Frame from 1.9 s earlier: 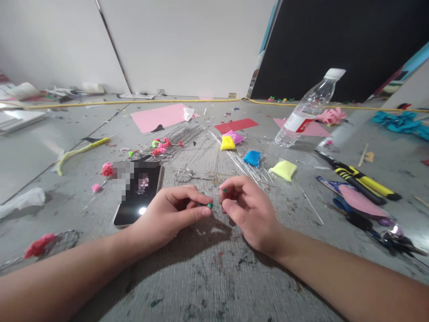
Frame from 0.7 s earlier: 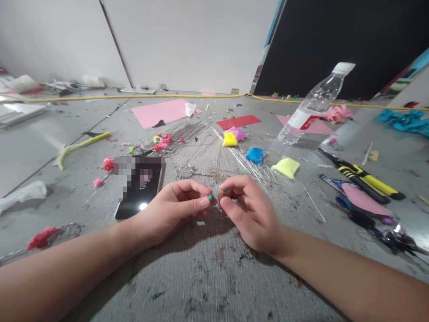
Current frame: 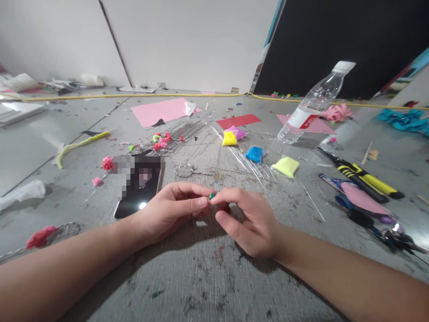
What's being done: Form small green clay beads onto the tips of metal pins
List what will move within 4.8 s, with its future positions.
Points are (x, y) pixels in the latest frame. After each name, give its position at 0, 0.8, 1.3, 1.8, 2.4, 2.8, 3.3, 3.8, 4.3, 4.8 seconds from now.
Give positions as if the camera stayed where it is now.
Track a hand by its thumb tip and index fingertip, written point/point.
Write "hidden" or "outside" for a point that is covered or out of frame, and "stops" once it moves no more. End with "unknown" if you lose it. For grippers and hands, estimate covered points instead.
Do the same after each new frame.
small green clay bead: (211, 196) (207, 192) (206, 191) (206, 192) (205, 185) (206, 186) (207, 187) (206, 189) (203, 185) (201, 185)
left hand: (211, 202)/(214, 197) (210, 195)/(212, 193) (210, 196)/(211, 194) (212, 197)/(211, 193) (207, 189)/(209, 186) (209, 191)/(212, 189) (210, 192)/(213, 190) (209, 193)/(208, 194) (205, 190)/(204, 188) (203, 190)/(202, 187)
right hand: (217, 215)/(211, 212) (220, 215)/(210, 206) (223, 211)/(205, 190) (222, 213)/(204, 191) (222, 201)/(208, 188) (218, 201)/(205, 187) (217, 202)/(204, 187) (214, 205)/(201, 188) (210, 214)/(196, 181) (210, 218)/(195, 178)

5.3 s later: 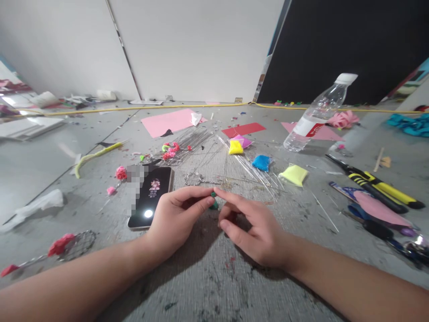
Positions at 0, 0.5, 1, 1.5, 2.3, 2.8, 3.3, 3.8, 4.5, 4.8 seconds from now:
small green clay bead: (214, 195) (220, 205) (221, 207) (224, 223) (229, 247) stops
left hand: (213, 199)/(215, 193) (218, 207)/(223, 202) (217, 209)/(225, 205) (231, 248)/(242, 257) (213, 207)/(214, 196) (216, 203)/(216, 200) (215, 209)/(227, 205) (209, 209)/(215, 218) (215, 206)/(215, 206) (208, 207)/(213, 211)
right hand: (223, 224)/(208, 191) (226, 213)/(221, 205) (229, 206)/(228, 205) (235, 189)/(235, 191) (234, 190)/(235, 193) (224, 202)/(222, 209) (225, 210)/(226, 218) (220, 212)/(210, 209) (226, 209)/(211, 206) (215, 215)/(213, 205)

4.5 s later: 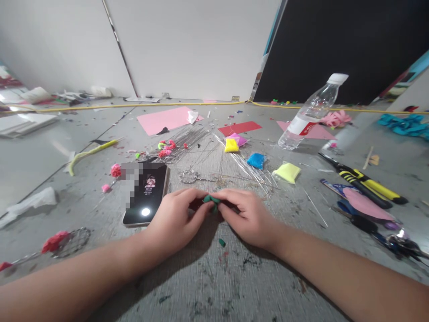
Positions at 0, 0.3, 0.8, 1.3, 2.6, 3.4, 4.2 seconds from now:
left hand: (209, 202)/(210, 203) (202, 203)/(207, 208) (209, 210)/(219, 205) (201, 201)/(206, 202) (207, 202)/(212, 205) (211, 207)/(210, 193) (212, 209)/(220, 197)
right hand: (219, 206)/(204, 203) (208, 212)/(207, 202) (215, 201)/(205, 202) (214, 206)/(202, 195) (214, 204)/(202, 191) (221, 204)/(208, 207) (215, 195)/(212, 199)

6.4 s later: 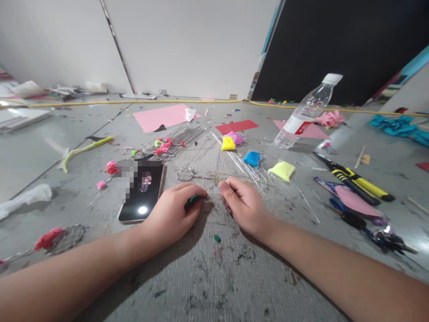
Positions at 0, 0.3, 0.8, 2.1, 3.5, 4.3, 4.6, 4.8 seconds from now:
left hand: (197, 202)/(208, 200) (195, 202)/(208, 201) (209, 203)/(210, 203) (206, 200)/(210, 201) (206, 199)/(207, 202) (203, 202)/(205, 205) (200, 204)/(207, 203) (206, 209)/(209, 208)
right hand: (219, 183)/(227, 202) (207, 194)/(215, 195) (207, 200)/(211, 202) (211, 201)/(210, 204) (210, 198)/(209, 197) (220, 182)/(228, 201) (212, 195)/(213, 195) (210, 197)/(215, 197)

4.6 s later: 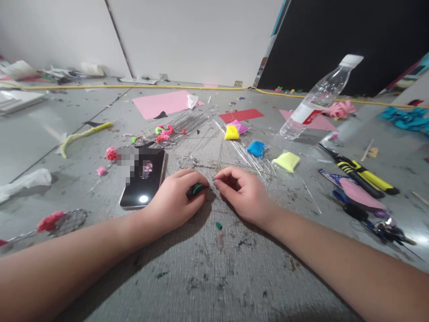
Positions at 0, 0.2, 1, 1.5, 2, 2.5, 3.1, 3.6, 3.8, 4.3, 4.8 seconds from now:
green clay lump: (196, 190) (197, 194) (196, 190) (210, 194) (210, 194) (210, 194) (207, 193) (204, 189) (202, 190) stops
left hand: (201, 191)/(208, 190) (206, 197)/(210, 196) (209, 188)/(212, 192) (206, 186)/(206, 191) (204, 193)/(203, 197) (206, 192)/(203, 196) (206, 197)/(208, 195) (200, 190)/(207, 190) (201, 190)/(208, 190) stops
right hand: (213, 182)/(214, 183) (212, 184)/(216, 185) (210, 190)/(207, 191) (213, 185)/(209, 186) (215, 177)/(216, 181) (216, 180)/(212, 179) (217, 173)/(219, 185) (214, 184)/(208, 185) (213, 189)/(207, 189) (211, 192)/(209, 195) (213, 186)/(216, 191)

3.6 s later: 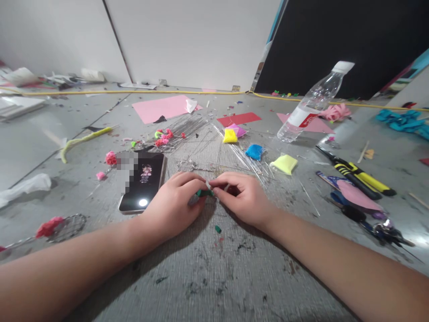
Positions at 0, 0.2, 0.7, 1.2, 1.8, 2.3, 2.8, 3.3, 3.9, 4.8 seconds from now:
green clay lump: (203, 193) (201, 194) (201, 195) (201, 197) (196, 193) (197, 195) (197, 196) (198, 196) (201, 196) (196, 199)
left hand: (199, 194)/(206, 193) (200, 194)/(207, 194) (204, 195)/(209, 197) (205, 195)/(208, 197) (202, 196)/(205, 194) (202, 197)/(205, 197) (202, 198)/(207, 197) (203, 196)/(207, 194) (206, 195)/(205, 198) (192, 207)/(199, 202)
right hand: (213, 188)/(207, 188) (212, 192)/(206, 193) (210, 196)/(208, 199) (212, 190)/(215, 195) (215, 174)/(220, 178) (217, 176)/(217, 172) (217, 176)/(219, 173) (214, 181)/(218, 186) (209, 186)/(219, 189) (209, 196)/(210, 203)

